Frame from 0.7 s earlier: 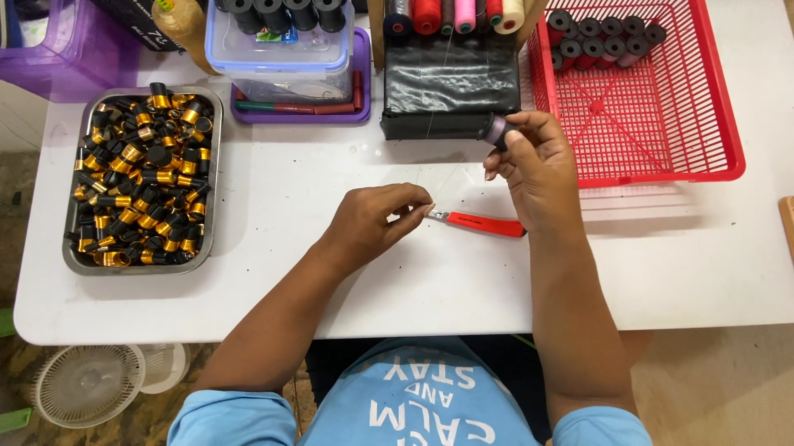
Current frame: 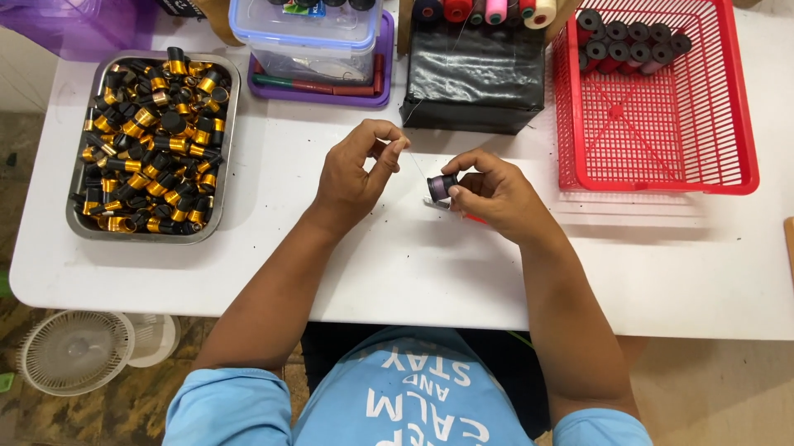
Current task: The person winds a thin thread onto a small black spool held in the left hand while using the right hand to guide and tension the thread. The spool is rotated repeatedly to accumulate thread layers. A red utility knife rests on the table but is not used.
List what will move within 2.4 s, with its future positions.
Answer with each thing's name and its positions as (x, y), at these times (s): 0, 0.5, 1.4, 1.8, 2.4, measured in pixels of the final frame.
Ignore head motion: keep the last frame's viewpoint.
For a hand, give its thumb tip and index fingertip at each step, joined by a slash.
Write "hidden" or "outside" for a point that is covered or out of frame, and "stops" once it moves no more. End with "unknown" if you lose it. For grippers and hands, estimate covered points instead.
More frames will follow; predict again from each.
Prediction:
small black spool of thread: (443, 187) (468, 187) (450, 180) (440, 195) (522, 135)
left hand: (397, 141)/(400, 145) (413, 159)/(412, 156) (420, 169)/(421, 170) (408, 153)/(410, 154) (440, 208)/(447, 194)
right hand: (454, 197)/(448, 176) (481, 189)/(476, 168) (458, 183)/(457, 165) (454, 198)/(450, 181) (541, 138)/(541, 128)

